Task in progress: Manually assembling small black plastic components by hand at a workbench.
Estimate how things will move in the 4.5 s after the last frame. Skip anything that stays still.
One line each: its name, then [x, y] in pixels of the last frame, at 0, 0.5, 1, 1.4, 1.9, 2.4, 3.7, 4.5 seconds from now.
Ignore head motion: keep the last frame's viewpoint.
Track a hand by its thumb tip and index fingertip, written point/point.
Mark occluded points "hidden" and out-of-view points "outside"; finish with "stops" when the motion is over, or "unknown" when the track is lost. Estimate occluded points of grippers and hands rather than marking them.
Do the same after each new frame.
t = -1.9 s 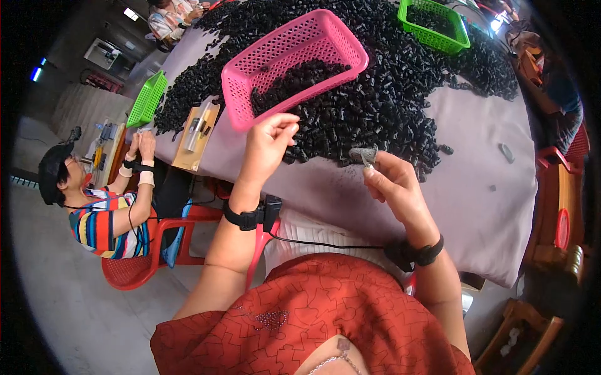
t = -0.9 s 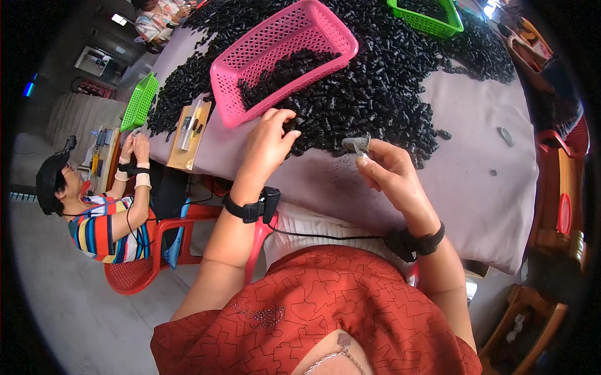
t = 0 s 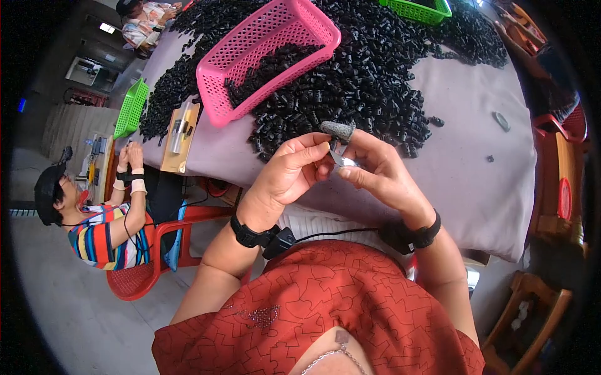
small metal trimming blade: [342, 161] [341, 161] [342, 162] [345, 158] [344, 162] [341, 158] [348, 150] [354, 143]
small black plastic part: [332, 146] [329, 147] [328, 151] [331, 155] [329, 153] [325, 155] [283, 111] hidden
left hand: [323, 143]/[333, 138] [319, 146]/[329, 142] [319, 148]/[326, 144] [321, 152]/[329, 149] [319, 151]/[328, 147] [315, 151]/[326, 146] [275, 113]/[283, 105] [249, 129]/[253, 122]
right hand: [342, 173]/[331, 132] [340, 171]/[330, 137] [341, 171]/[329, 144] [343, 169]/[332, 145] [341, 173]/[330, 144] [337, 168]/[324, 144] [345, 159]/[331, 140] [346, 151]/[340, 148]

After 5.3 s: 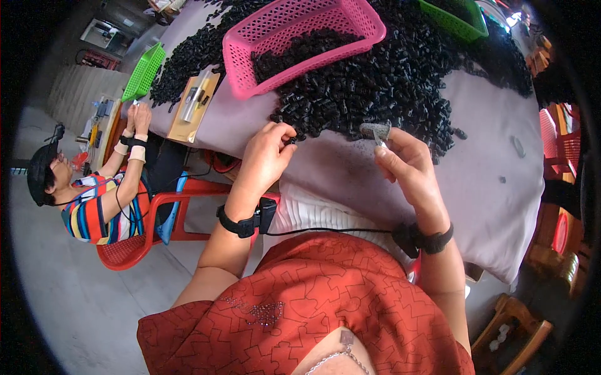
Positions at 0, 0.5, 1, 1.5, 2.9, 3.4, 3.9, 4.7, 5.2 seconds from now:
small metal trimming blade: [378, 142] [374, 157] [365, 164] [368, 157] [366, 165] [367, 167] [376, 154] [377, 146] [376, 144]
small black plastic part: [289, 142] [330, 139] [354, 145] [356, 153] [352, 152] [354, 152] [352, 142] hidden hidden
left hand: [291, 146]/[291, 134] [325, 137]/[330, 126] [345, 140]/[356, 127] [345, 148]/[356, 134] [345, 146]/[358, 129] [347, 145]/[360, 129] [342, 134]/[353, 120] [276, 121]/[271, 118] [281, 131]/[280, 118]
right hand: [377, 147]/[374, 148] [369, 164]/[363, 133] [362, 173]/[355, 135] [366, 169]/[358, 147] [365, 175]/[356, 153] [365, 177]/[356, 154] [373, 158]/[364, 145] [375, 153]/[372, 153] [373, 154]/[368, 152]

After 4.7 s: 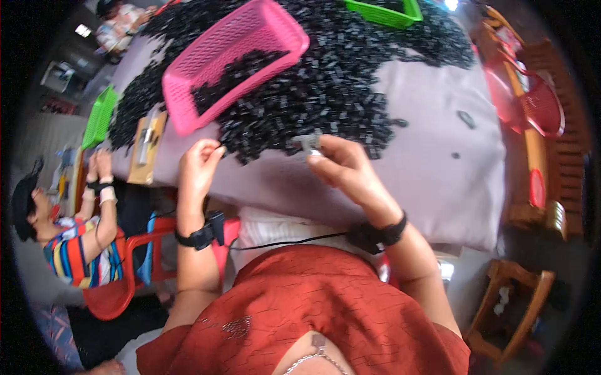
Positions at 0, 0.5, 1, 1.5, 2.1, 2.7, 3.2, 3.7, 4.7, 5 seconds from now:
small metal trimming blade: [313, 152] [311, 150] [309, 153] [307, 160] [301, 169] [301, 170] [302, 171] [306, 163] [303, 169] [309, 156]
small black plastic part: hidden hidden [249, 155] [287, 155] [286, 160] [286, 162] [285, 163] [291, 162] [288, 162] [285, 157]
left hand: [222, 148]/[218, 145] [229, 156]/[225, 144] [250, 160]/[249, 152] [279, 152]/[285, 142] [279, 155]/[286, 139] [281, 156]/[287, 138] [280, 158]/[288, 138] [283, 158]/[291, 138] [283, 156]/[290, 137] [278, 154]/[289, 138]
right hand: [311, 159]/[309, 159] [309, 160]/[305, 159] [308, 159]/[307, 163] [306, 164]/[300, 149] [302, 175]/[290, 154] [301, 179]/[293, 168] [302, 181]/[288, 159] [303, 171]/[291, 158] [301, 175]/[288, 159] [306, 164]/[297, 156]

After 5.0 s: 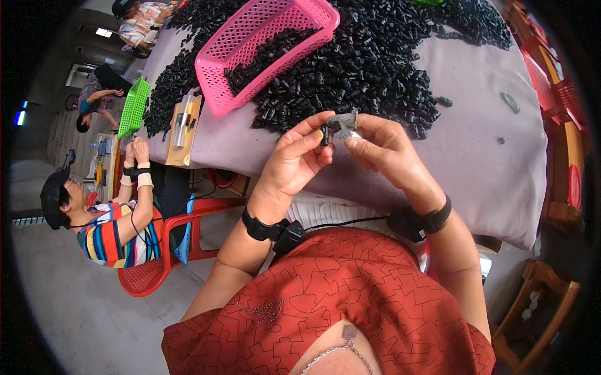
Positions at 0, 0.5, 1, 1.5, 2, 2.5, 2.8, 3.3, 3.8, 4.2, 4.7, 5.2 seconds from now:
small metal trimming blade: [349, 134] [351, 130] [350, 131] [349, 135] [341, 148] [343, 143] [353, 132] [351, 134] [352, 133] [349, 135] [341, 152] [341, 150]
small black plastic part: [325, 135] [312, 129] [318, 130] [321, 131] [328, 136] [330, 138] [307, 116] hidden hidden hidden hidden hidden
small black plastic part: hidden hidden hidden hidden hidden hidden hidden hidden [259, 121] [304, 128] [327, 137] [327, 141]
left hand: [316, 133]/[328, 115] [302, 126]/[313, 115] [305, 126]/[318, 113] [311, 130]/[320, 114] [318, 131]/[329, 117] [320, 132]/[332, 119] [294, 113]/[301, 97] [250, 108]/[250, 98] [262, 127]/[258, 116] [294, 128]/[302, 112] [318, 131]/[330, 114] [318, 135]/[329, 118]
right hand: [347, 142]/[337, 134] [349, 135]/[351, 139] [348, 136]/[347, 139] [346, 142]/[339, 129] [339, 157]/[329, 129] [343, 152]/[332, 134] [351, 140]/[346, 137] [348, 139]/[355, 146] [350, 139]/[351, 143] [348, 143]/[340, 129] [340, 160]/[329, 133] [341, 158]/[329, 136]

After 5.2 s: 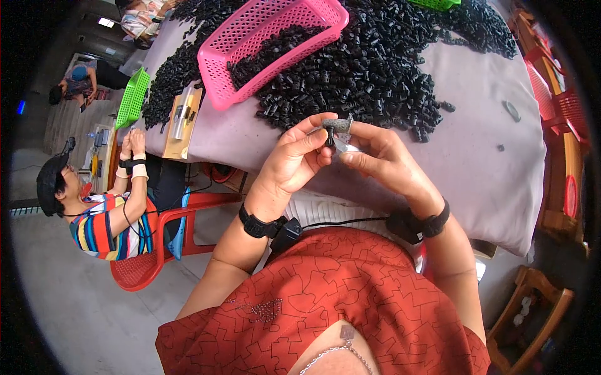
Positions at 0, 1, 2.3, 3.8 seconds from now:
small metal trimming blade: [344, 147] [343, 144] [349, 133] [344, 145]
right hand: [343, 156]/[332, 133] [343, 153]/[330, 133] [348, 141]/[338, 133] [344, 154]/[336, 131]

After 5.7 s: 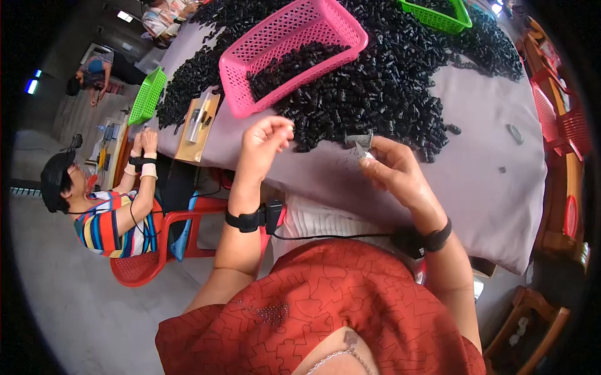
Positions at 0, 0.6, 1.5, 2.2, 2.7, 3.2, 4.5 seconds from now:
small metal trimming blade: [363, 153] [361, 156] [356, 164] [355, 165] [356, 165] [357, 165] [358, 160]
small black plastic part: hidden [300, 150] [341, 150] [341, 155] stops
left hand: [283, 125]/[287, 120] [302, 154]/[299, 147] [333, 142]/[338, 133] [335, 149]/[344, 133] [336, 149]/[344, 134] [338, 147]/[346, 133] [337, 150]/[350, 136]
right hand: [360, 159]/[364, 163] [359, 163]/[363, 166] [356, 172]/[349, 146] [354, 173]/[346, 153] [355, 174]/[347, 158] [356, 172]/[346, 155] [358, 167]/[348, 151]

